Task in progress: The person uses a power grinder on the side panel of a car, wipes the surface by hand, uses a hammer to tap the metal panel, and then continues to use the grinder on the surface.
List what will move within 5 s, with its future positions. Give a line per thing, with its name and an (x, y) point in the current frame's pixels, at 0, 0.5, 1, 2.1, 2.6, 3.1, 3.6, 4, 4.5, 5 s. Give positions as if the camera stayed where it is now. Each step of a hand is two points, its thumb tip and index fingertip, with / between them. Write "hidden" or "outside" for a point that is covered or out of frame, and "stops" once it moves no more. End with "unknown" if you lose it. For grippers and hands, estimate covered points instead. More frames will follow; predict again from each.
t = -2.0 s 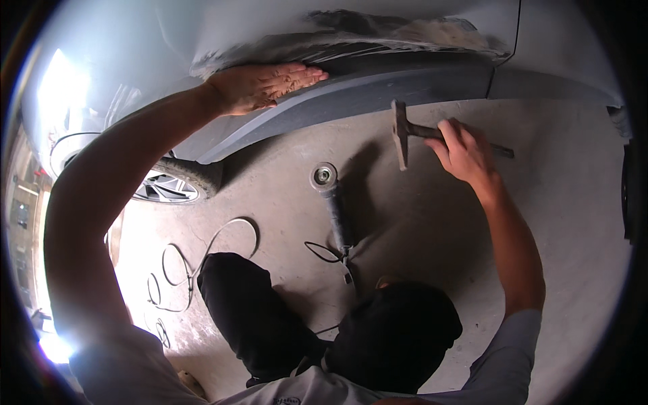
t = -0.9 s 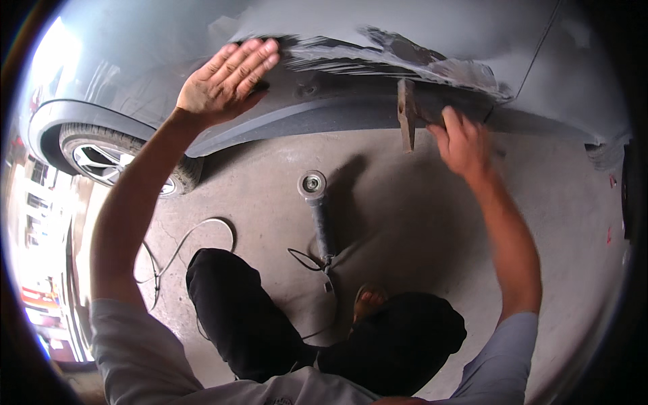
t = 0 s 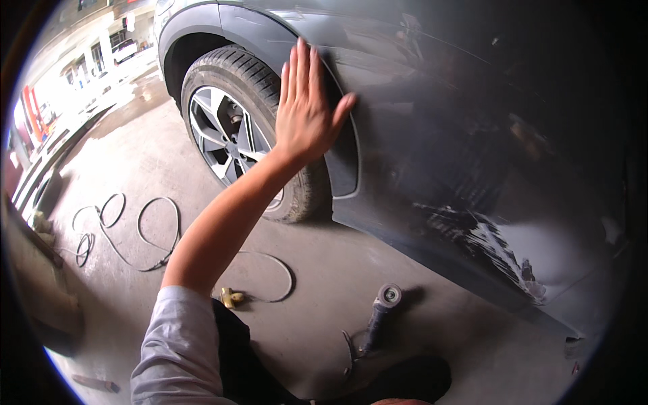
corded angle grinder: (379, 317) (377, 319) (398, 312) (405, 348) (412, 327) (415, 327) (297, 138) (282, 105) (282, 101) (260, 80)
left hand: (354, 105)/(310, 55) (372, 137)/(341, 80) (350, 356)/(356, 342) (410, 194)/(385, 150) (451, 169)/(442, 105) (399, 116)/(384, 47) (278, 317)/(319, 267) (276, 312)/(303, 266) (271, 275)/(296, 203) (250, 256)/(279, 199)
right hand: (383, 344)/(392, 345) (357, 343)/(373, 346) (390, 362)/(381, 350) (412, 336)/(416, 332) (397, 311)/(407, 307) (417, 318)/(423, 316) (375, 249)/(405, 243) (343, 234)/(377, 226) (252, 149)/(298, 141) (236, 140)/(296, 130)

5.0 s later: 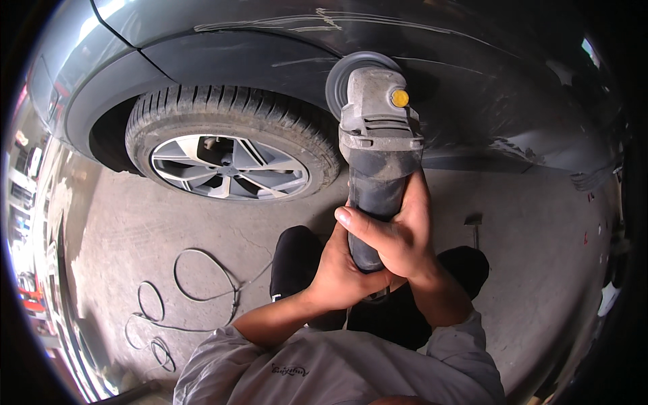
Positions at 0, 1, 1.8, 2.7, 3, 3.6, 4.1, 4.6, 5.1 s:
left hand: (393, 273)/(373, 215) (387, 277)/(367, 220) (379, 278)/(362, 220) (377, 275)/(362, 216) (376, 269)/(358, 213) (376, 261)/(360, 212) (374, 262)/(358, 211) (370, 258)/(354, 209) (368, 256)/(350, 207)
right hand: (344, 214)/(369, 158) (337, 213)/(366, 158) (328, 213)/(363, 155) (336, 210)/(366, 163) (337, 207)/(366, 163) (334, 200)/(368, 155) (333, 198)/(369, 154) (337, 195)/(372, 156) (338, 191)/(374, 155)

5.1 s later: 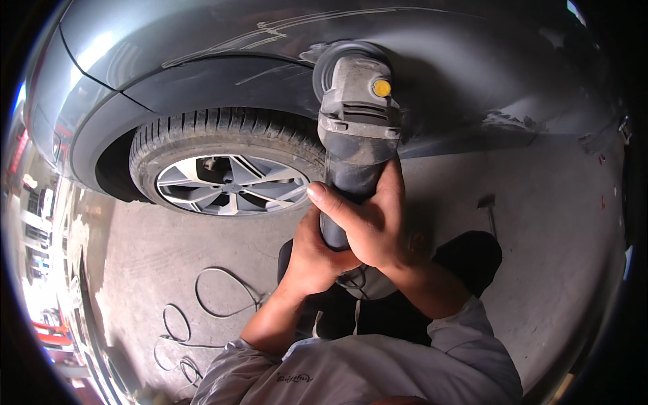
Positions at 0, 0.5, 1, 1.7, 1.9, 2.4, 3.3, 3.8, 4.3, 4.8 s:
corded angle grinder: (355, 149) (361, 152) (346, 157) (353, 161) (349, 162) (350, 164) (358, 149) (356, 148) (361, 145) (370, 143)
left hand: (365, 253)/(343, 206) (366, 252)/(345, 208) (362, 254)/(341, 215) (361, 255)/(342, 216) (361, 256)/(342, 219) (363, 256)/(342, 217) (366, 249)/(345, 206) (367, 249)/(346, 208) (368, 249)/(346, 205) (373, 248)/(351, 202)
right hand: (316, 191)/(350, 150) (319, 188)/(355, 147) (313, 199)/(348, 146) (313, 198)/(352, 150) (314, 200)/(347, 150) (314, 201)/(351, 150) (322, 189)/(359, 149) (320, 189)/(358, 146) (323, 186)/(358, 148) (331, 182)/(366, 140)

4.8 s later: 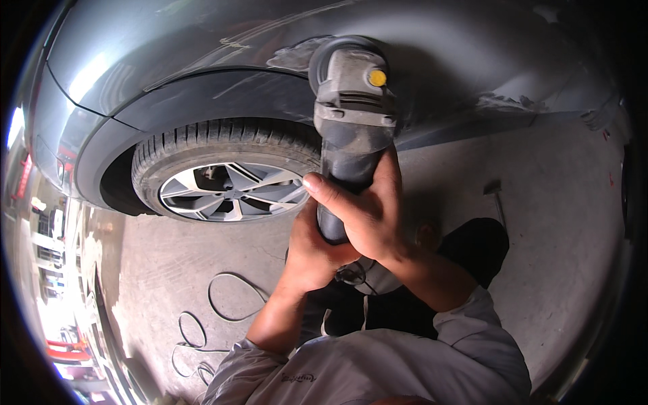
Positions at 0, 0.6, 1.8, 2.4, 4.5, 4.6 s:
corded angle grinder: (351, 140) (360, 140) (380, 131) (389, 124) (368, 143) (366, 143)
left hand: (364, 245)/(341, 200) (364, 244)/(345, 198) (372, 238)/(356, 188) (378, 234)/(364, 182) (379, 236)/(363, 195) (379, 235)/(362, 194)
right hand: (309, 183)/(346, 137) (313, 177)/(354, 134) (334, 162)/(370, 123) (347, 155)/(379, 115) (326, 184)/(365, 137) (324, 185)/(362, 136)

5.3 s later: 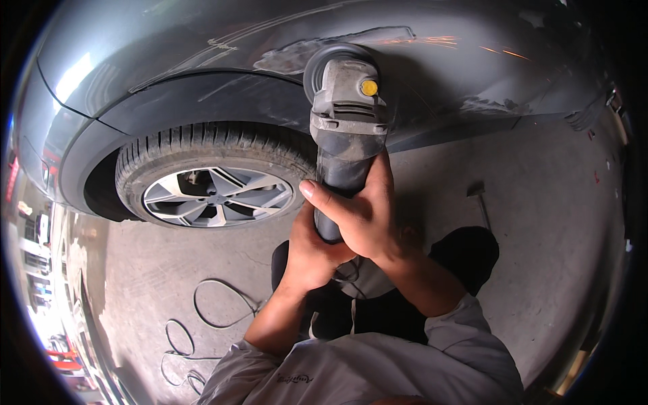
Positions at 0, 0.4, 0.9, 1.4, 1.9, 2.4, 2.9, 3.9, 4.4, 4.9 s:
corded angle grinder: (345, 146) (336, 136) (352, 133) (347, 128) (358, 126) (357, 131) (349, 138) (361, 129) (349, 134) (375, 126)
left hand: (361, 241)/(338, 199) (358, 233)/(337, 190) (357, 229)/(339, 190) (360, 225)/(342, 183) (365, 224)/(346, 183) (358, 226)/(336, 183) (357, 231)/(339, 192) (366, 219)/(352, 181) (362, 220)/(346, 182) (371, 216)/(355, 178)
right hand: (305, 187)/(343, 132) (302, 181)/(342, 127) (312, 166)/(352, 123) (316, 164)/(359, 124) (325, 159)/(367, 121) (323, 161)/(366, 127) (318, 171)/(363, 132) (333, 162)/(368, 120) (324, 169)/(363, 124) (342, 153)/(384, 117)

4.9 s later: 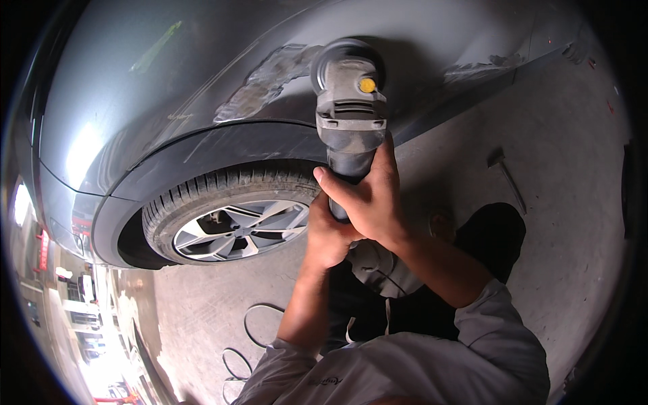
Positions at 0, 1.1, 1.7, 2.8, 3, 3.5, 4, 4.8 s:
corded angle grinder: (350, 134) (342, 128) (341, 128) (318, 154) (327, 159) (297, 159) (288, 176) (174, 169)
left hand: (372, 222)/(351, 187) (373, 215)/(349, 182) (369, 220)/(346, 182) (362, 237)/(335, 197) (362, 250)/(337, 205) (349, 250)/(326, 209) (340, 280)/(314, 229) (290, 270)/(261, 216)
right hand: (319, 173)/(352, 124) (315, 173)/(346, 121) (309, 172)/(339, 122) (297, 200)/(304, 169) (298, 210)/(305, 179) (272, 218)/(278, 173) (267, 245)/(261, 201) (172, 245)/(169, 192)

